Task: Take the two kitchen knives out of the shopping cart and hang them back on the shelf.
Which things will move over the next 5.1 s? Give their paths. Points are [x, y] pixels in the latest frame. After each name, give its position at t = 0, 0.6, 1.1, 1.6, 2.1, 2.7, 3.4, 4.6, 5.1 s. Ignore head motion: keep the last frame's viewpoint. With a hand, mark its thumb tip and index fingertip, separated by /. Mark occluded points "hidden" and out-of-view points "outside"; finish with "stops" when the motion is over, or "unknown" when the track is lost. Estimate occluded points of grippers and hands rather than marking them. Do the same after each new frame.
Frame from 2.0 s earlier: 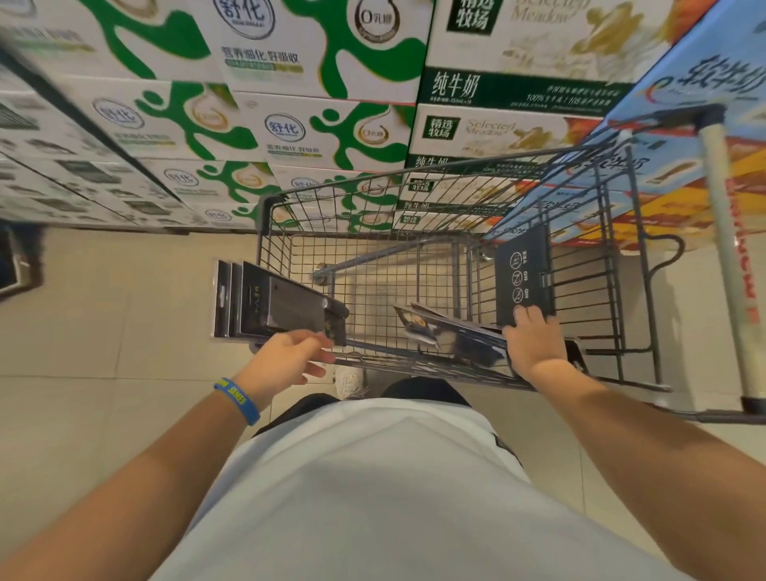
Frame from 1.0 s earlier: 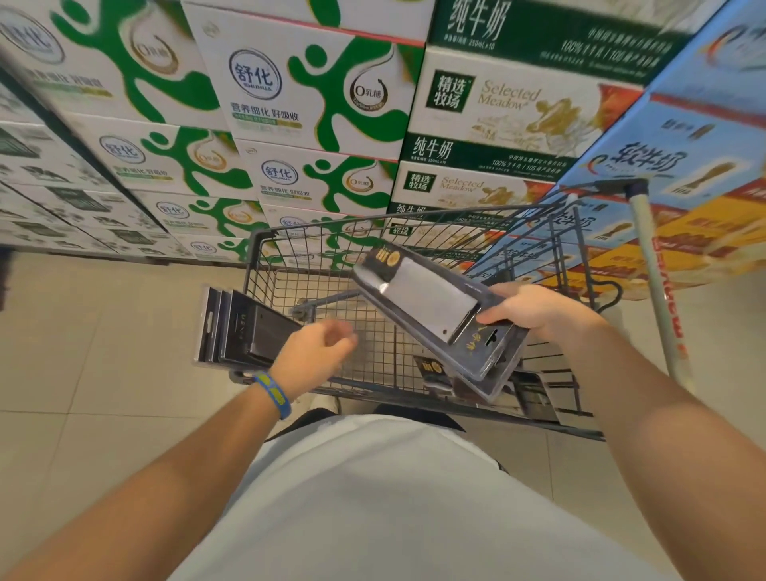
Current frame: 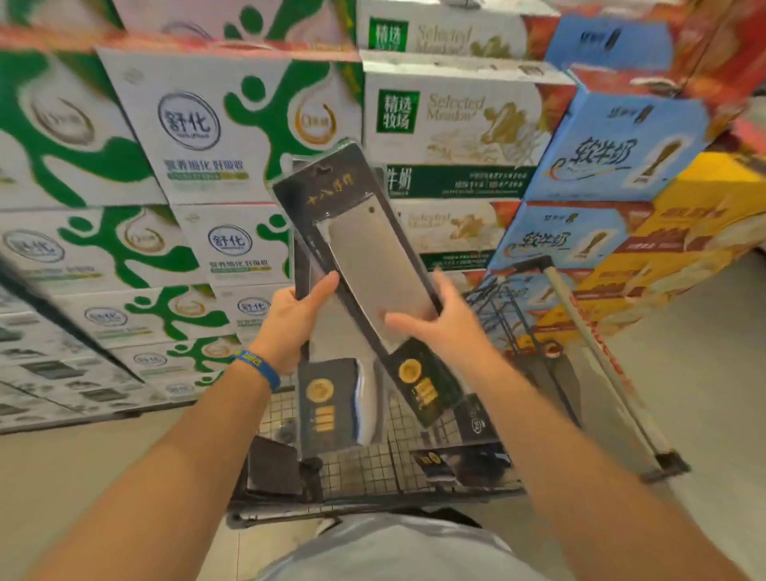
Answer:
packaged steel-handled cleaver: [336, 353] [402, 281] outside outside hidden hidden hidden hidden hidden
packaged steel-handled cleaver: [369, 279] [529, 291] outside hidden hidden hidden hidden hidden hidden
left hand: [341, 273]/[337, 289] [397, 264]/[403, 257] outside outside unknown
right hand: [387, 316]/[420, 278] [548, 294]/[544, 312] outside unknown

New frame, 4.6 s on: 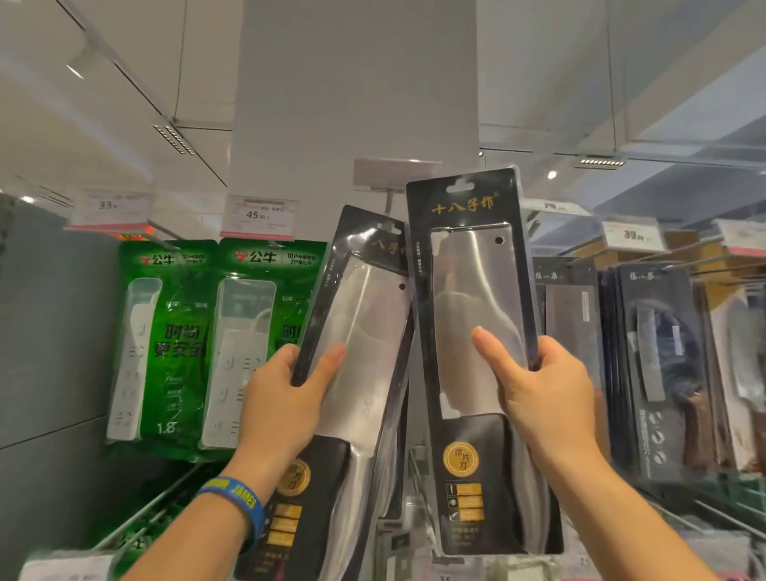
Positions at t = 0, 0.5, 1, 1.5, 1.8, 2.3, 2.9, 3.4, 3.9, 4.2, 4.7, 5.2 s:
packaged steel-handled cleaver: [343, 401] [343, 403] [327, 426] [329, 408] [340, 407] [339, 408] [333, 402] [329, 398] [345, 399] [358, 396] [317, 425] [317, 425]
packaged steel-handled cleaver: [481, 365] [485, 377] [505, 372] [495, 391] [500, 417] [491, 389] [481, 387] [480, 387] [452, 386] [438, 391] [408, 430] [395, 411]
price tag holder marked 89: [396, 174] [396, 174] [396, 174] [396, 174] [396, 174] [396, 174] [396, 174] [396, 174] [396, 174] [396, 174] [398, 198] [394, 192]
left hand: [336, 349]/[323, 348] [341, 349]/[313, 345] [315, 372]/[301, 396] [320, 338]/[312, 369] [337, 337]/[319, 372] [323, 339]/[319, 368] [326, 332]/[319, 359] [325, 328]/[319, 358] [349, 338]/[332, 355] [361, 354]/[338, 374] [372, 201]/[381, 179] [374, 184]/[377, 174]
right hand: [481, 330]/[533, 380] [486, 332]/[524, 383] [509, 325]/[546, 384] [497, 345]/[508, 387] [498, 376]/[532, 428] [494, 345]/[525, 390] [484, 339]/[512, 386] [476, 341]/[500, 376] [444, 338]/[468, 375] [434, 342]/[455, 380] [408, 386]/[437, 428] [396, 363]/[412, 400]

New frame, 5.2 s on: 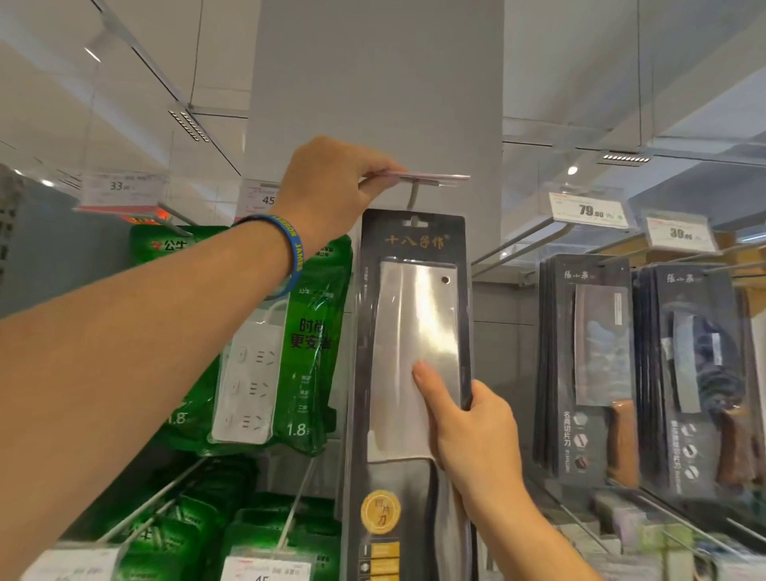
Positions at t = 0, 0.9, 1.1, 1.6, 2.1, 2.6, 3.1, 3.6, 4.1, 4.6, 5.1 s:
packaged steel-handled cleaver: [410, 413] [401, 410] [388, 395] [387, 397] [385, 402] [385, 402] hidden hidden hidden hidden hidden
left hand: [399, 168]/[403, 158] [396, 178]/[400, 162] [394, 187]/[401, 166] [401, 215]/[403, 174] [373, 395]/[388, 383] outside unknown
right hand: [419, 364]/[431, 404] [408, 358]/[428, 383] [397, 350]/[415, 385] [396, 364]/[415, 397] [474, 427]/[484, 427] outside unknown

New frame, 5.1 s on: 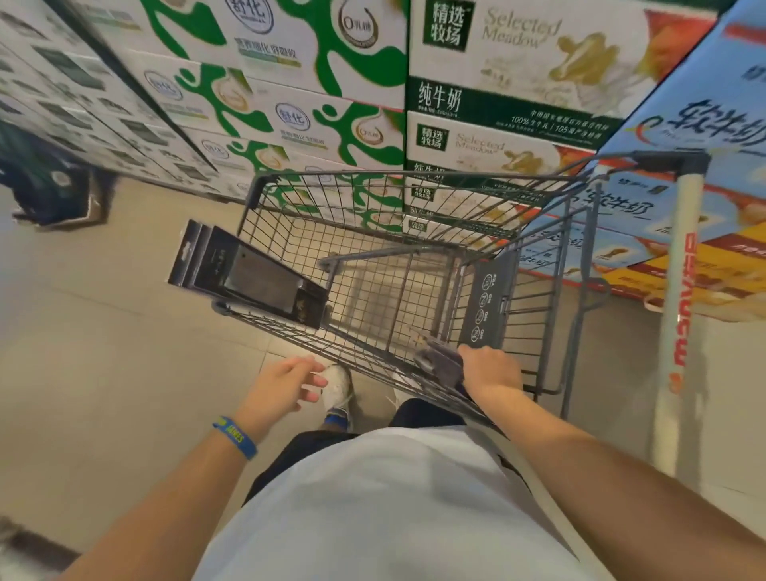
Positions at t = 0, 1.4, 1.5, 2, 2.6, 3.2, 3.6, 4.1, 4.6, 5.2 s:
packaged steel-handled cleaver: [445, 362] [309, 230] [307, 231] [323, 257] [349, 250] [335, 179] [252, 152] [325, 225] [598, 184] outside
packaged black-handled cleaver: [261, 279] [261, 279] [261, 279] [268, 273] [289, 281] [259, 189] outside [189, 257] [342, 186] outside
left hand: [310, 357]/[323, 371] [235, 218]/[272, 227] [212, 245]/[233, 256] [207, 275]/[187, 265] [249, 283]/[231, 266] [79, 8]/[113, 66] outside/[165, 48] [65, 230]/[111, 251] [238, 137]/[264, 176] outside
right hand: [471, 367]/[467, 355] [293, 204]/[319, 221] [294, 219]/[321, 234] [309, 253]/[333, 264] [338, 262]/[349, 258] [327, 158]/[325, 165] [239, 79]/[241, 81] [314, 149]/[320, 161] [621, 193]/[640, 174] unknown

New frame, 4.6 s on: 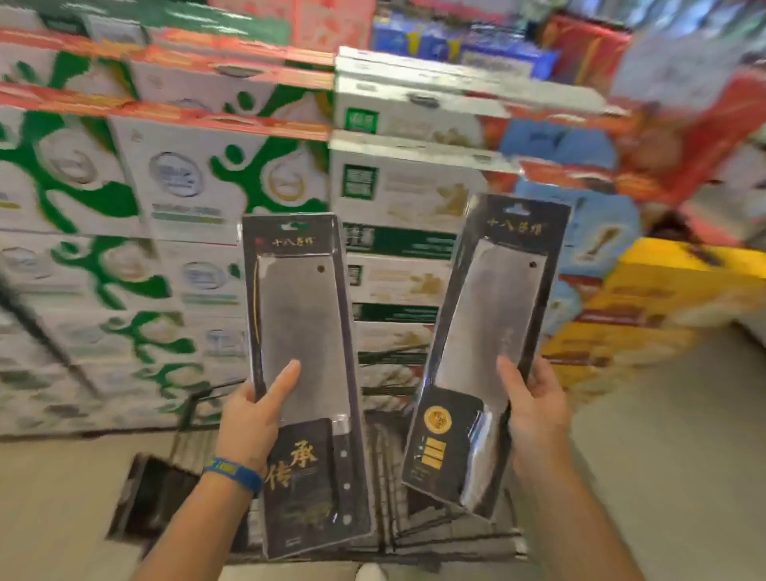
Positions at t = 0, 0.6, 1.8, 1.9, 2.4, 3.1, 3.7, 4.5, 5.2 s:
packaged steel-handled cleaver: [481, 353] outside hidden hidden hidden hidden hidden hidden hidden
packaged black-handled cleaver: [305, 383] outside hidden hidden hidden hidden hidden hidden hidden
left hand: [296, 368]/[286, 388] outside/[732, 539] unknown
right hand: [497, 359]/[499, 349] outside unknown

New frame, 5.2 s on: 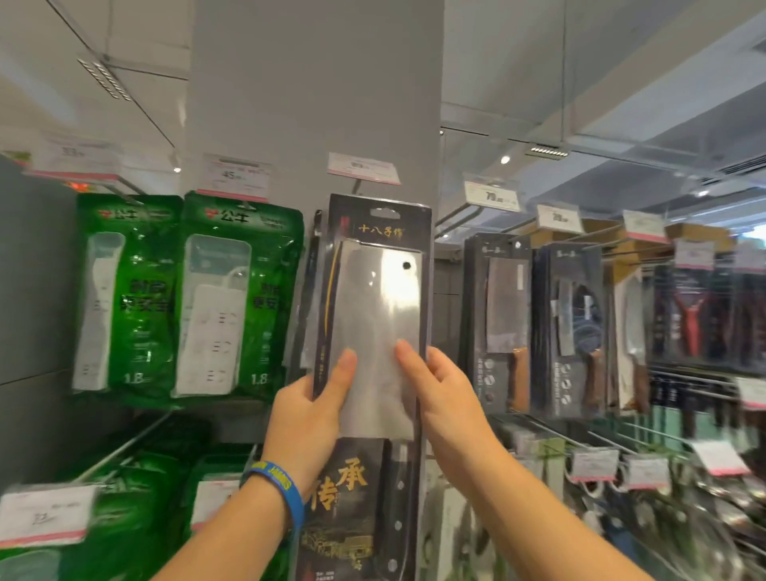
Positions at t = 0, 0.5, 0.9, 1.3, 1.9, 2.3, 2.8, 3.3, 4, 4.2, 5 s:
packaged black-handled cleaver: [369, 395] [509, 388] [534, 378] [518, 357] [497, 340] [490, 357] [498, 343] [498, 343] [495, 343] [500, 345] [489, 345]
price tag holder marked 79: [492, 195] [492, 195] [492, 195] [504, 174] stops
left hand: [357, 354]/[359, 381] [455, 296]/[452, 316] [480, 212]/[494, 190] [498, 166]/[493, 166] [491, 168]/[479, 170] [494, 170]/[475, 171] [494, 172]/[478, 173] [494, 172]/[477, 172] [493, 170]/[480, 173] stops
right hand: [391, 344]/[389, 367] [529, 335]/[521, 362] [553, 324]/[550, 358] [531, 298]/[547, 340] [506, 293]/[525, 330] [506, 309]/[522, 348] [519, 293]/[516, 337] [516, 292]/[533, 335] [510, 289]/[526, 331] [515, 293]/[525, 333] [495, 288]/[515, 331]

